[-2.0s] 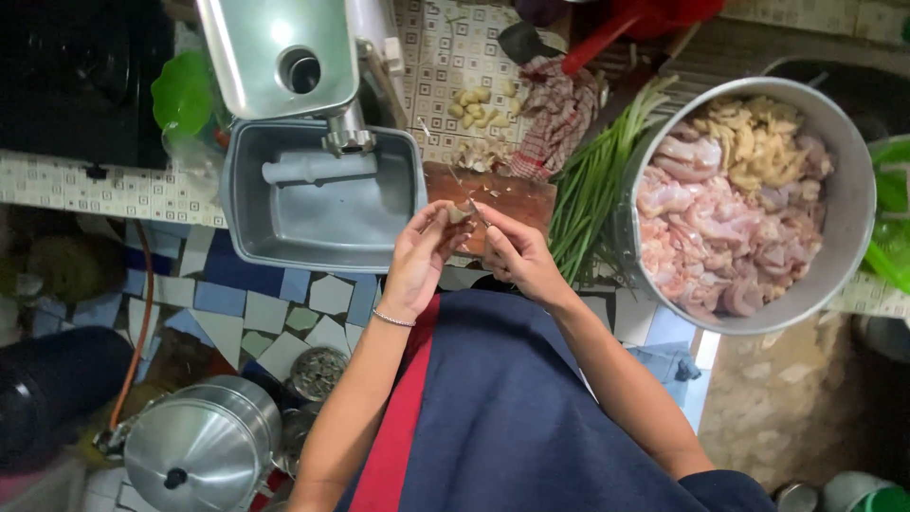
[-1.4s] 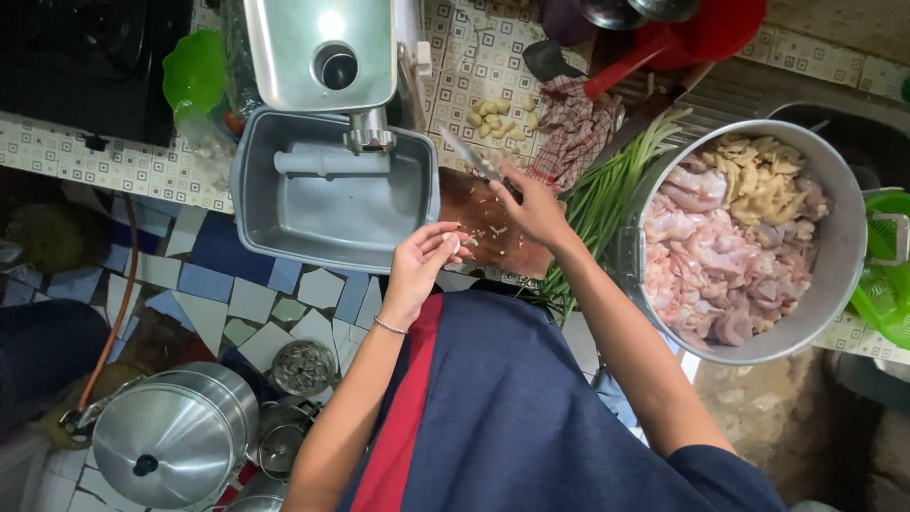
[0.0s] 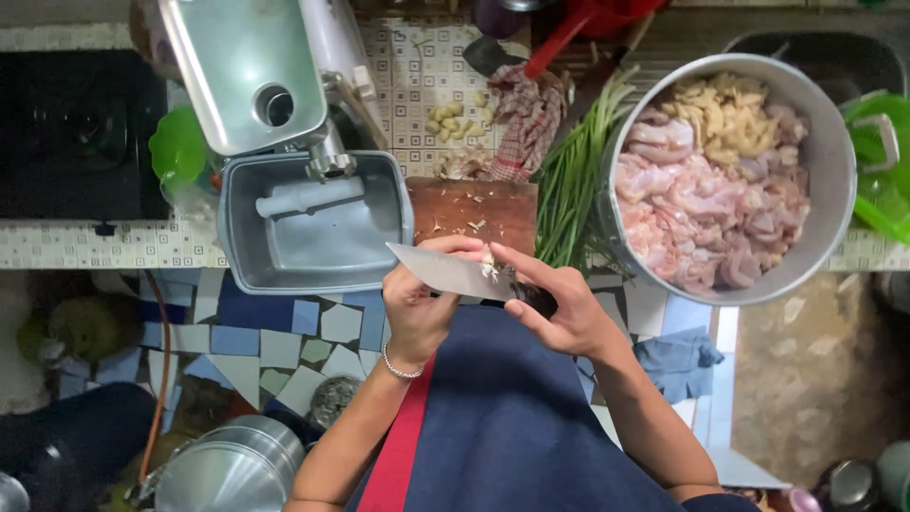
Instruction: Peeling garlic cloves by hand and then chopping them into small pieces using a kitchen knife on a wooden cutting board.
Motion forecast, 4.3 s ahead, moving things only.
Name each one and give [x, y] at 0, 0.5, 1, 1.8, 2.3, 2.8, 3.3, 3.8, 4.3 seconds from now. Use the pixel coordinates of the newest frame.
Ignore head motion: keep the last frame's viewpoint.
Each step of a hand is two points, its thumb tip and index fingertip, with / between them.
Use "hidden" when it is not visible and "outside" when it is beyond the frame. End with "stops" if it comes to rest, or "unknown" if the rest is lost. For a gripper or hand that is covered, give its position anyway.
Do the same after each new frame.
kitchen knife with black handle: [476, 280] [495, 317] [496, 258] [498, 266] [498, 264] [488, 243] [498, 260] [477, 247] [492, 218]
garlic clove: [486, 266] [511, 301] [472, 238] [471, 233] [473, 229] [471, 227] [478, 226] [489, 246] [488, 239]
left hand: [467, 268]/[476, 252] [487, 295]/[498, 280] [473, 243]/[474, 235] [466, 246]/[470, 236] [466, 244]/[471, 233] [464, 241]/[470, 228] [473, 236]/[475, 229] [481, 255]/[479, 243] [481, 251]/[483, 234]
right hand: [506, 307]/[498, 240] [524, 341]/[520, 279] [507, 278]/[519, 287] [507, 292]/[522, 298] [509, 288]/[523, 297] [497, 269]/[510, 276] [507, 284]/[518, 291] [504, 277]/[507, 250] [514, 264]/[493, 241]

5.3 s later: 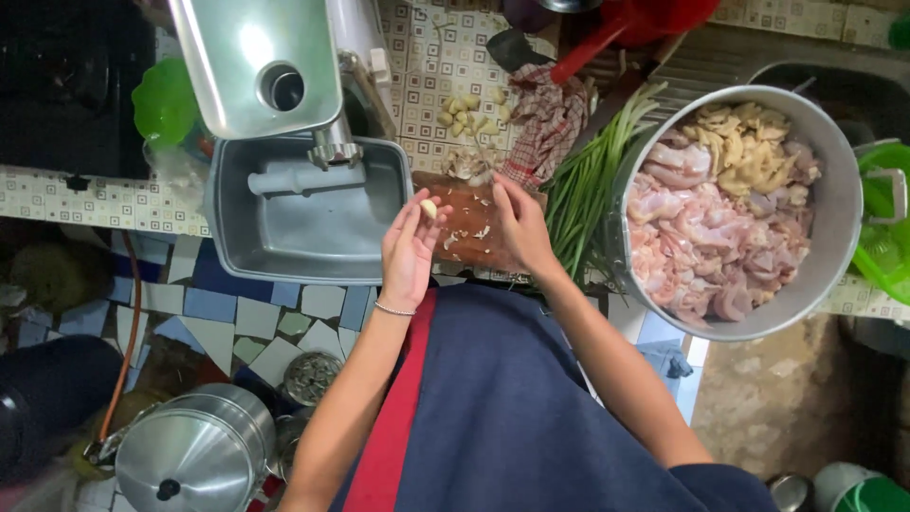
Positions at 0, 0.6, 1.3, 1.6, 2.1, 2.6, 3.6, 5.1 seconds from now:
kitchen knife with black handle: [493, 174] [456, 178] [448, 314] [477, 339] [512, 319] [456, 256] [486, 188] [549, 128]
garlic clove: [428, 209] [430, 237] [463, 250] [471, 271] [473, 266] [453, 247] [426, 240] [426, 93]
left hand: [417, 209]/[424, 189] [424, 239]/[429, 230] [460, 275]/[458, 244] [469, 297]/[473, 268] [470, 292]/[476, 266] [449, 261]/[444, 238] [409, 241]/[429, 227] [483, 205]/[471, 173]
right hand: [497, 185]/[492, 168] [471, 189]/[480, 167] [485, 309]/[481, 250] [498, 330]/[489, 282] [518, 316]/[496, 275] [493, 284]/[477, 251] [500, 207]/[513, 181] [543, 166]/[564, 146]

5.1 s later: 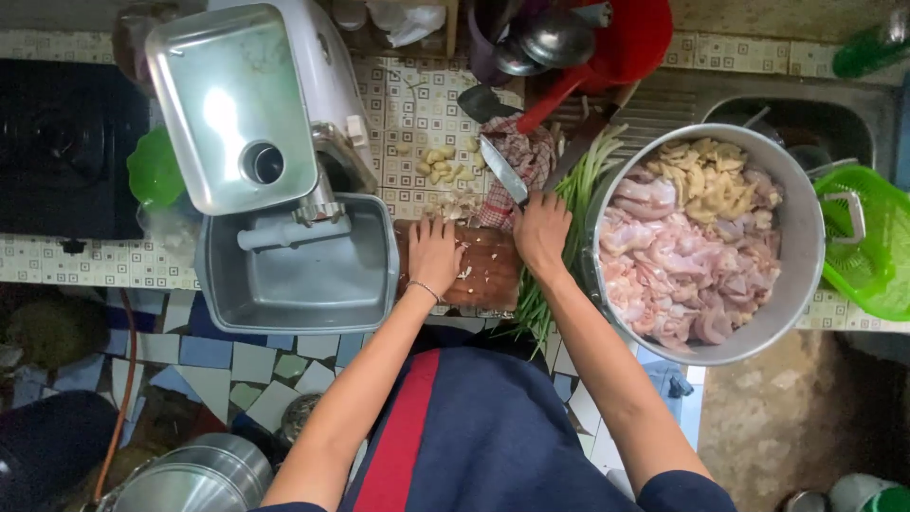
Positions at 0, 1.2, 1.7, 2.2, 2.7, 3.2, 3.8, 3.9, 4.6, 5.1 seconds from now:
kitchen knife with black handle: [512, 182] [490, 178] stops
pile of garlic peels: [452, 208] [446, 218] [463, 201] [449, 279] [459, 270] stops
left hand: [461, 249]/[447, 220] [426, 313]/[421, 298] [426, 317]/[421, 301] [433, 289]/[428, 293] [430, 269]/[424, 262] [442, 220]/[439, 207] [489, 194]/[506, 184] [494, 188]/[511, 182] [548, 247]/[547, 236] [503, 322]/[513, 297]
right hand: [515, 211]/[532, 191] [458, 222]/[438, 208] [475, 211]/[458, 191] [455, 296]/[431, 265] [487, 225]/[466, 204] [512, 204]/[504, 189] [522, 251]/[519, 235] [499, 259]/[488, 253] [481, 198]/[477, 188] [464, 212]/[443, 200]

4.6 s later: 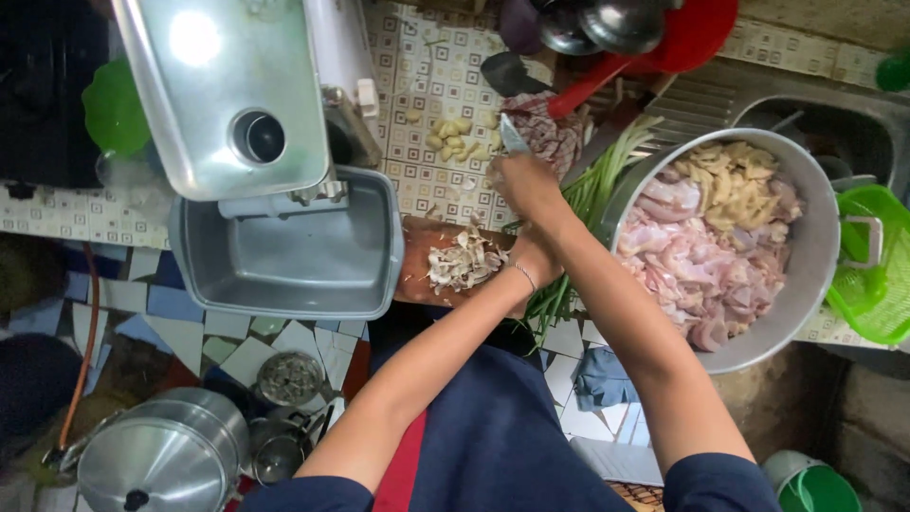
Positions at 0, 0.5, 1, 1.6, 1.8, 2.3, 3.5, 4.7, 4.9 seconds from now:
wooden cutting board: [458, 266] [458, 266] [458, 266] [458, 266] [458, 266] [458, 266] [469, 275] [475, 291] [476, 292]
left hand: [563, 244]/[562, 232] [517, 332]/[531, 308] [461, 338]/[471, 313] [442, 248]/[443, 228] [444, 192]/[449, 187] [436, 176]/[439, 174] [451, 271]/[450, 262] [497, 220]/[490, 213] [483, 214]/[487, 211]
right hand: [498, 186]/[494, 173] [478, 201]/[457, 185] [480, 220]/[453, 205] [496, 202]/[492, 192] [499, 274]/[491, 263] [511, 230]/[509, 217] [527, 302]/[535, 286] [532, 320]/[539, 308] [533, 321]/[542, 309]

